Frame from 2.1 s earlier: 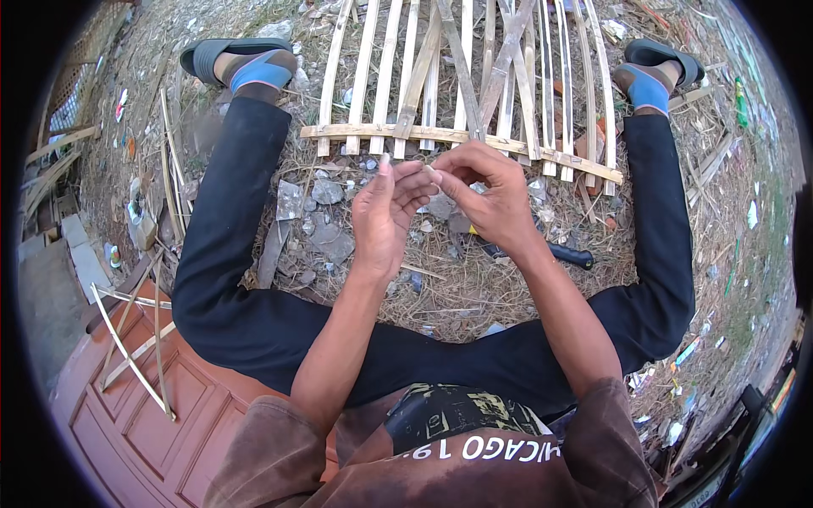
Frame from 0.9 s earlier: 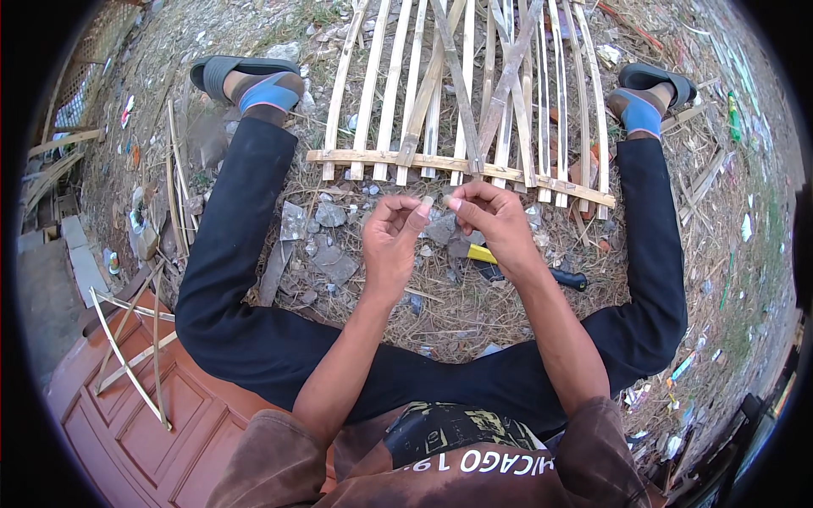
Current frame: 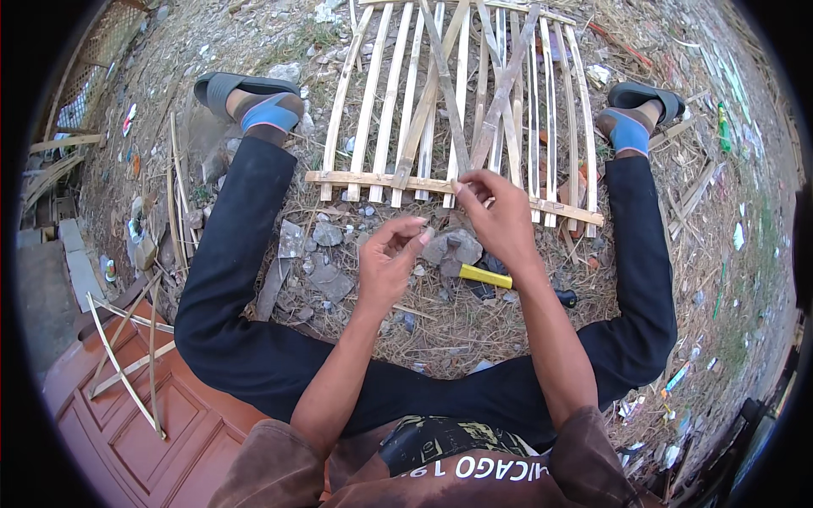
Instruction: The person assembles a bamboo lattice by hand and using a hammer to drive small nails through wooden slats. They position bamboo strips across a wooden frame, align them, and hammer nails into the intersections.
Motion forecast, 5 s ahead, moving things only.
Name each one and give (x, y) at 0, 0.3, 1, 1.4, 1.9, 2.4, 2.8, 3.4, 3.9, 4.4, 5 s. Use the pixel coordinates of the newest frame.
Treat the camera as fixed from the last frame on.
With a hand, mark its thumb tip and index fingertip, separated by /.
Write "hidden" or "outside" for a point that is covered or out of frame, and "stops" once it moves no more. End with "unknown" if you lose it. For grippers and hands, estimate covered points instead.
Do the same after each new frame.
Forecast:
bamboo slat lattice frame: (457, 102) (463, 93) (462, 88) (454, 88) (448, 82) (463, 74) (470, 89) (463, 88) (461, 84) (462, 89) (467, 93)
small metal nail: (428, 227) (424, 223) (415, 212) (418, 216) (420, 215) (438, 221) (441, 226) stops
left hand: (427, 238)/(419, 216) (424, 235)/(417, 219) (413, 224)/(407, 213) (415, 224)/(410, 213) (419, 223)/(414, 213) (433, 230)/(430, 219) (437, 233)/(433, 222) stops
right hand: (456, 188)/(462, 187) (442, 133)/(463, 110) (461, 139)/(486, 104) (459, 150)/(498, 115) (465, 129)/(509, 93) (491, 112)/(536, 74) (485, 151)/(523, 106) (474, 146)/(516, 103) (480, 134)/(525, 101) (476, 146)/(518, 107) (451, 147)/(475, 106)

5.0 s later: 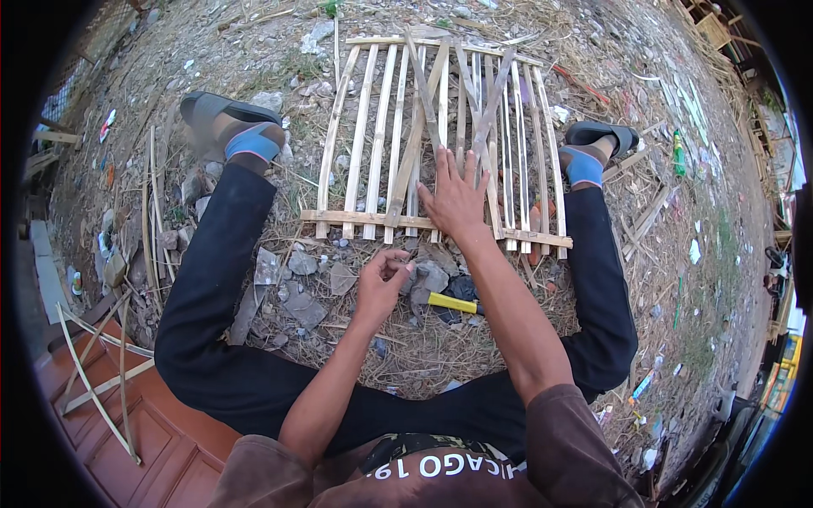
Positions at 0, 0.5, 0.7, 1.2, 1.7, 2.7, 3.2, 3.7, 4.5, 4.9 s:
bamboo slat lattice frame: (440, 133) (443, 134) (443, 134) (442, 130) (450, 133) (417, 38) (384, 15) (431, 150) (441, 166) (470, 168)
left hand: (411, 267)/(406, 257) (406, 267)/(402, 256) (406, 270)/(402, 258) (403, 265)/(399, 255) (398, 264)/(394, 255) (471, 357)/(473, 344) (492, 408)/(498, 399) (494, 400)/(498, 392) (441, 311)/(439, 297) (366, 209)/(364, 200)
right hand: (421, 183)/(446, 145) (401, 176)/(416, 144) (407, 152)/(434, 130) (418, 116)/(462, 99) (415, 112)/(456, 103) (419, 17)/(461, 9) (487, 63)/(430, 23) (474, 158)/(450, 163) (463, 156)/(436, 155) (475, 262)/(490, 230)

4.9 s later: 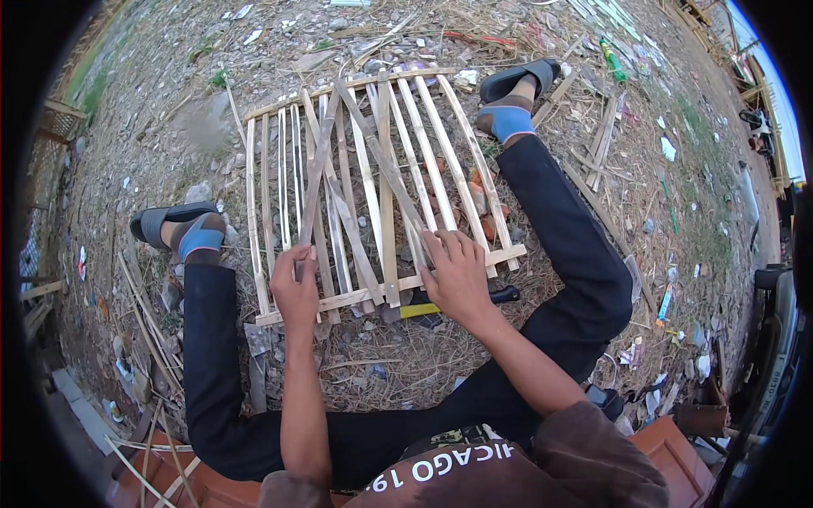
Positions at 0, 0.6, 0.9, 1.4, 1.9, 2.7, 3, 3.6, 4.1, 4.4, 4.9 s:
bamboo slat lattice frame: (371, 188) (361, 195) (352, 209) (385, 245) (400, 242) stops
yellow and black claw hammer: (438, 307) (438, 307) (438, 307) (438, 307) (438, 307) (438, 307) (438, 307) (454, 303) (442, 325) (441, 345) (539, 282)
left hand: (312, 257)/(308, 250) (293, 252)/(289, 242) (276, 269)/(269, 260) (330, 265)/(323, 257) (451, 259)/(448, 249) (451, 265)/(450, 255) (453, 268)/(450, 257) (456, 270)/(456, 261) (453, 267)/(449, 257) (445, 271)/(442, 261) (446, 267)/(443, 259)
right hand: (430, 264)/(430, 228) (436, 258)/(436, 227) (447, 251)/(432, 228) (439, 249)/(452, 206) (444, 249)/(474, 199) (446, 235)/(483, 187) (471, 243)/(494, 220) (475, 304)/(470, 292) (468, 331)/(466, 320) (469, 355)/(467, 340) (534, 306)/(533, 305)

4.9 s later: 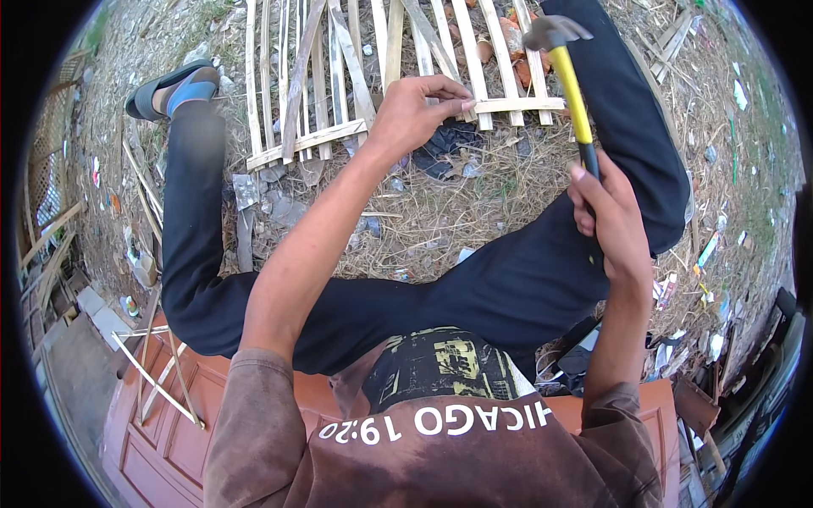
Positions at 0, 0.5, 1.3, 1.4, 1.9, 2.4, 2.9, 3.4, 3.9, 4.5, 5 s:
yellow and black claw hammer: (582, 130) (548, 84) (517, 116) (516, 116) (514, 124) (547, 126) (544, 122) (556, 126) (546, 124) (539, 137) (524, 183)
left hand: (464, 106)/(461, 98) (464, 111)/(463, 102) (461, 104)/(459, 95) (464, 103)/(461, 93) (470, 106)/(469, 96) (468, 107)/(467, 97) (457, 97)/(452, 86) (477, 101)/(473, 90) (479, 104)/(478, 94) (478, 102)/(475, 91) (476, 108)/(470, 102)
right hand: (571, 169)/(569, 170) (535, 102)/(540, 103) (503, 144)/(503, 157) (502, 142)/(502, 153) (504, 152)/(505, 168) (531, 145)/(521, 158) (524, 149)/(516, 159) (532, 147)/(522, 152) (527, 145)/(519, 154) (521, 160)/(518, 176) (514, 214)/(512, 223)

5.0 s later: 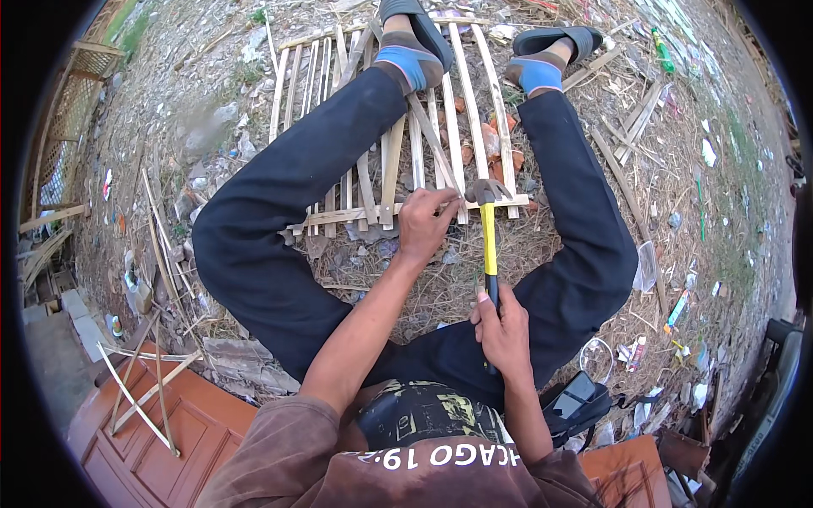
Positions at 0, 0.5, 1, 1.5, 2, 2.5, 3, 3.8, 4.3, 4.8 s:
left hand: (457, 203)/(453, 198) (460, 204)/(458, 199) (463, 203)/(460, 197) (460, 204)/(457, 199) (461, 203)/(457, 197) (469, 222)/(456, 184) (450, 220)/(455, 185) (438, 212)/(450, 167) (441, 212)/(453, 169) (449, 210)/(453, 170)

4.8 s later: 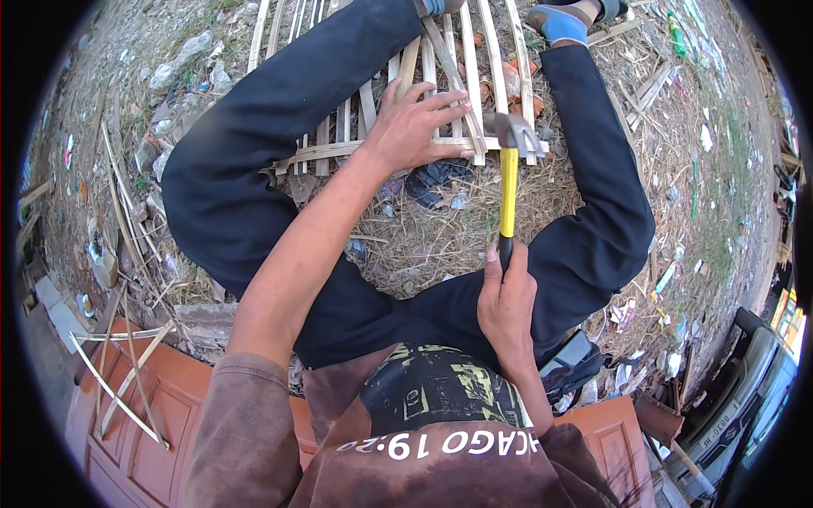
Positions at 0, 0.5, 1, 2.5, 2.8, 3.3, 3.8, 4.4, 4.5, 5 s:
yellow and black claw hammer: (507, 229) (521, 227) (514, 227) (648, 223) (621, 184) (528, 195) (524, 211) (535, 213) (529, 217) (519, 206)
left hand: (458, 151)/(466, 108) (467, 138)/(474, 118) (468, 134)/(472, 119) (446, 151)/(478, 110) (443, 155)/(475, 110) (437, 161)/(467, 104) (439, 159)/(468, 104) (438, 153)/(464, 99) stops
right hand: (490, 254)/(501, 246) (505, 250)/(510, 249) (498, 249)/(505, 250) (636, 259)/(641, 240) (620, 223)/(626, 214) (523, 216)/(533, 223) (526, 232)/(536, 230) (526, 229)/(539, 228) (522, 230)/(534, 230) (515, 223)/(525, 225)

